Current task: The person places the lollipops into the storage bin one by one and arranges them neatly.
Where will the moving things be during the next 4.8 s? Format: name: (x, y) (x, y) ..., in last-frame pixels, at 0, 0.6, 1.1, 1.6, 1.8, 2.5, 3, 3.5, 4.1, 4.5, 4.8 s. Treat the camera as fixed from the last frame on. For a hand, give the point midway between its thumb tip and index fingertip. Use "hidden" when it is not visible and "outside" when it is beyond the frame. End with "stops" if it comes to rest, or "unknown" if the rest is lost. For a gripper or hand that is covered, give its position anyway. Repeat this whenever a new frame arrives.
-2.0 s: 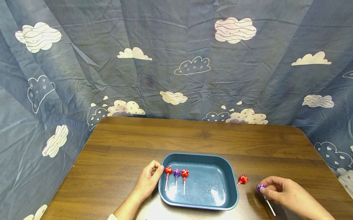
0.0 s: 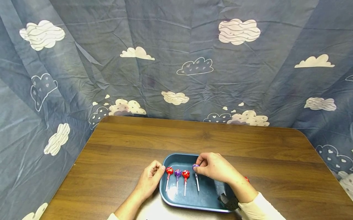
purple lollipop: (196, 169) (195, 173) (194, 176) stops
right hand: (200, 167) (200, 171) (199, 174) (198, 174) (198, 175) (198, 174) (200, 170) (219, 158) (252, 168) (251, 178) (248, 181)

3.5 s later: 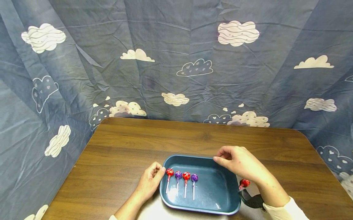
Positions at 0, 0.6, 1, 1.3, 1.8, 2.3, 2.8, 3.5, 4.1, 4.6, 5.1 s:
red lollipop: (244, 184) (244, 184) (244, 184) (244, 184) (246, 184) (249, 176) (242, 167) (208, 169) (204, 179) (204, 181) (202, 181)
right hand: (219, 159) (253, 169) (251, 179) (248, 182) (248, 182) (251, 175) (242, 166) (212, 168) (210, 177) stops

